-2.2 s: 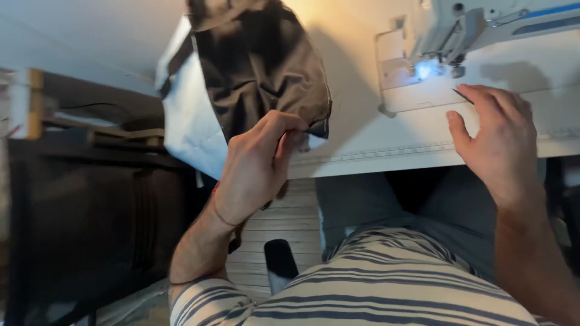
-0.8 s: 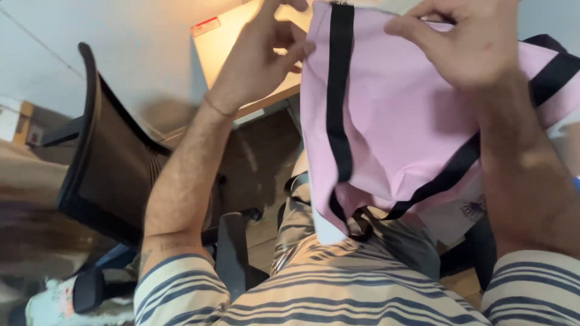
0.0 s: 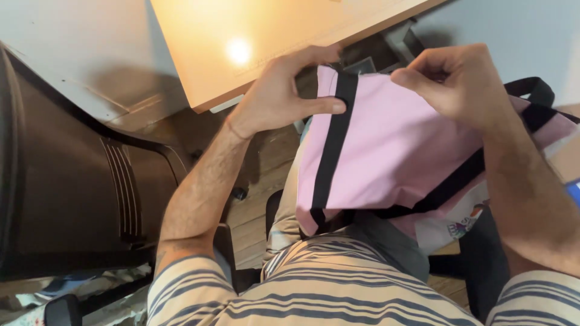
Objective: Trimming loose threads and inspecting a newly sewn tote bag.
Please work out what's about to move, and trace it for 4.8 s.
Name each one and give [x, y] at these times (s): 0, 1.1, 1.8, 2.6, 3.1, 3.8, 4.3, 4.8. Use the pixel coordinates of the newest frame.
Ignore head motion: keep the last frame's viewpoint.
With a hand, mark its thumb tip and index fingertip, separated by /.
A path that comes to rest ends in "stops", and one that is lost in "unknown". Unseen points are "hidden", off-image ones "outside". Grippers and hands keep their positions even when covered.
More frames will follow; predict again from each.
pink tote bag with black straps: [408, 154] [399, 120] [386, 102] [403, 67] [399, 67] [369, 117] [374, 105] [433, 93]
black thread snips: hidden hidden hidden [347, 53] [353, 52] [346, 49] [344, 31] [366, 42]
left hand: [340, 105]/[335, 52] [340, 41]/[338, 45] [332, 22]/[328, 22] [333, 27]/[331, 25] [337, 34]/[335, 28] [335, 36]/[333, 29] unknown
right hand: [399, 76]/[408, 81] outside unknown

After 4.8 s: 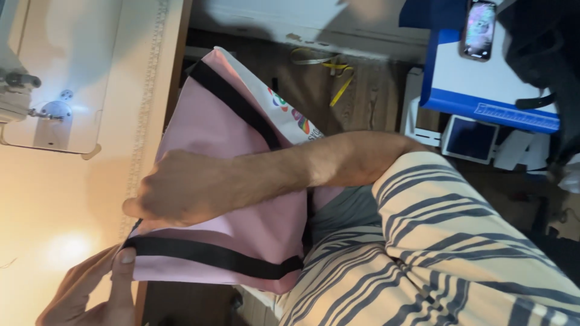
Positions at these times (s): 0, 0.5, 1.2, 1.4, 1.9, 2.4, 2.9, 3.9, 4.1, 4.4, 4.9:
pink tote bag with black straps: [236, 149] [220, 220] [220, 211] [209, 211] [187, 192] [190, 191] [193, 189] [191, 186] [192, 186] [192, 186] [200, 191]
black thread snips: [138, 224] [138, 242] [133, 203] [139, 195] [210, 201] [205, 207] [203, 206] [199, 195] [201, 198] [204, 197] [200, 130]
left hand: [128, 255]/[125, 253] [106, 270]/[108, 269] [144, 239]/[127, 238] [146, 250]/[123, 252] [151, 265]/[132, 259] [157, 266]/[138, 256] [161, 264]/[143, 254] [163, 260]/[145, 255] [164, 260]/[146, 254] [164, 260]/[148, 253] [162, 258]/[145, 260]
right hand: [144, 235]/[155, 207] [159, 235]/[161, 214] [132, 213]/[144, 191] [135, 210]/[144, 188] [213, 214]/[208, 192] [211, 221]/[201, 201] [209, 216]/[201, 200] [211, 213]/[194, 194] [212, 215]/[195, 192] [215, 214]/[202, 191] [203, 157]/[198, 132]

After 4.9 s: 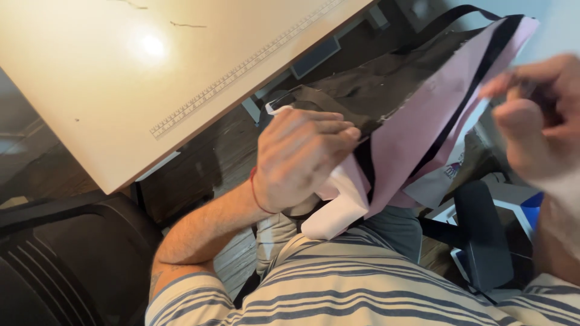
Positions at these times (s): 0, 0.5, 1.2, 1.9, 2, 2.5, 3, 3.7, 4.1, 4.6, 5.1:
pink tote bag with black straps: [403, 122] [381, 165] [383, 171] [343, 157] [335, 153] [335, 148] [325, 125] [327, 135] [325, 131] [321, 133] [322, 127]
black thread snips: [517, 91] [429, 56] [479, 19] [454, 58] [451, 62] [439, 82] [479, 71] [489, 83] [488, 82] [486, 81] [477, 84]
left hand: [358, 147]/[354, 136] [276, 79]/[267, 63] [319, 114]/[285, 111] [267, 80]/[245, 97] [253, 64]/[229, 86] [311, 86]/[303, 74] [377, 89]/[380, 97] [386, 96]/[392, 97] [386, 92]/[394, 92] [389, 92]/[396, 90] [385, 72]/[392, 72]
right hand: [485, 111]/[492, 85] [412, 71]/[412, 68] [458, 18]/[456, 33] unknown

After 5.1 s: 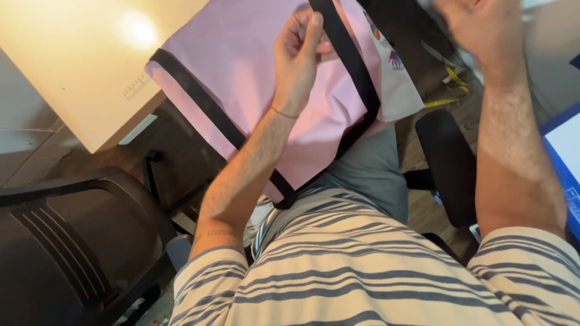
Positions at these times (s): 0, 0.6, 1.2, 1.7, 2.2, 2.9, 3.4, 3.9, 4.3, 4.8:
pink tote bag with black straps: [267, 81] [292, 84] [284, 91] [261, 95] [255, 96] [268, 105] [267, 106] [262, 101] [251, 97] [282, 79]
black thread snips: [407, 20] [410, 30] [416, 117] [458, 95] [449, 99] [409, 124] [403, 124] [438, 113] [463, 70] outside
left hand: [315, 20]/[325, 21] [335, 142]/[342, 107] [276, 105]/[286, 79] [342, 131]/[366, 106] [345, 107]/[344, 100] [375, 137]/[364, 125] [367, 137]/[357, 129] [358, 181]/[354, 169] [349, 137]/[338, 129] [309, 97]/[298, 88]
right hand: [426, 18]/[440, 16] [397, 58]/[398, 63] [376, 126]/[408, 117] [392, 101]/[434, 106] [390, 112]/[432, 111] [413, 137]/[443, 123] [420, 121]/[444, 116] [395, 142]/[425, 145] [406, 114]/[442, 112] [427, 7]/outside

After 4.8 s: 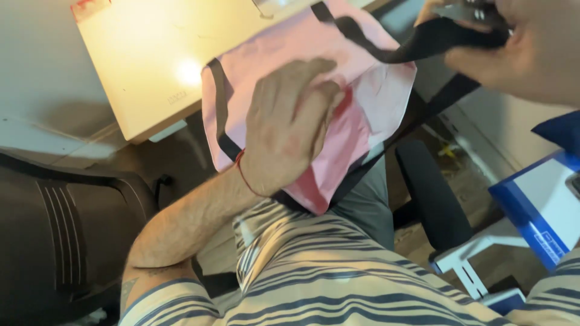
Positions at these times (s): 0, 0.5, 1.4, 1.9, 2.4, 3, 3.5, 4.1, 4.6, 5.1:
pink tote bag with black straps: [317, 91] [312, 127] [318, 111] [337, 126] [343, 129] [346, 123] [347, 123] [346, 129] [344, 127] [344, 124]
black thread snips: [476, 14] outside [426, 14] [415, 17] [432, 34] [397, 87] [389, 84] [423, 65] [430, 85] [380, 102]
left hand: [341, 93]/[336, 82] [334, 55]/[338, 27] [312, 23]/[316, 15] [291, 60]/[294, 52] [324, 78]/[313, 63] [342, 64]/[334, 51] [347, 72]/[338, 61] [320, 73]/[304, 31] [337, 60]/[331, 47] [342, 63]/[342, 47]
right hand: [428, 62]/[440, 28] outside [369, 35]/[405, 25] [370, 60]/[400, 51] [380, 67]/[410, 59] [392, 94]/[412, 83] [378, 95]/[404, 81] [367, 76]/[415, 59] [390, 69]/[427, 71] [372, 113]/[391, 96]

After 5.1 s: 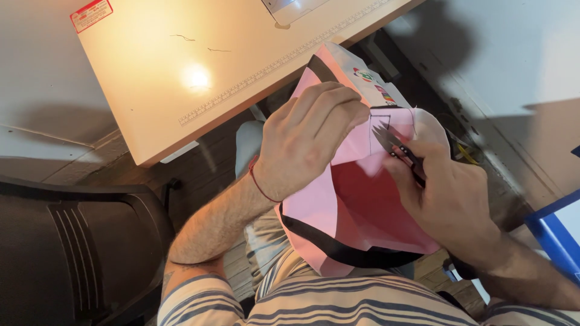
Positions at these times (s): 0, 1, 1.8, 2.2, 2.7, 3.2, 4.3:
pink tote bag with black straps: [358, 168] [365, 161] [354, 157] [358, 158] [356, 163] [342, 164] [342, 142]
black thread snips: [399, 150] [427, 141] [444, 187] [519, 177] [455, 101] [370, 275] [447, 203]
left hand: [360, 119]/[360, 105] [311, 107]/[313, 95] [342, 144]/[341, 150] [336, 150]/[348, 157] [337, 159]/[348, 162] [332, 137]/[337, 133] [358, 175]/[358, 169]
right hand: [389, 161]/[410, 145] [415, 149]/[438, 145] [410, 135]/[442, 161] [473, 173]/[496, 168] [430, 146]/[462, 122] [395, 237]/[394, 230] [413, 176]/[443, 180]

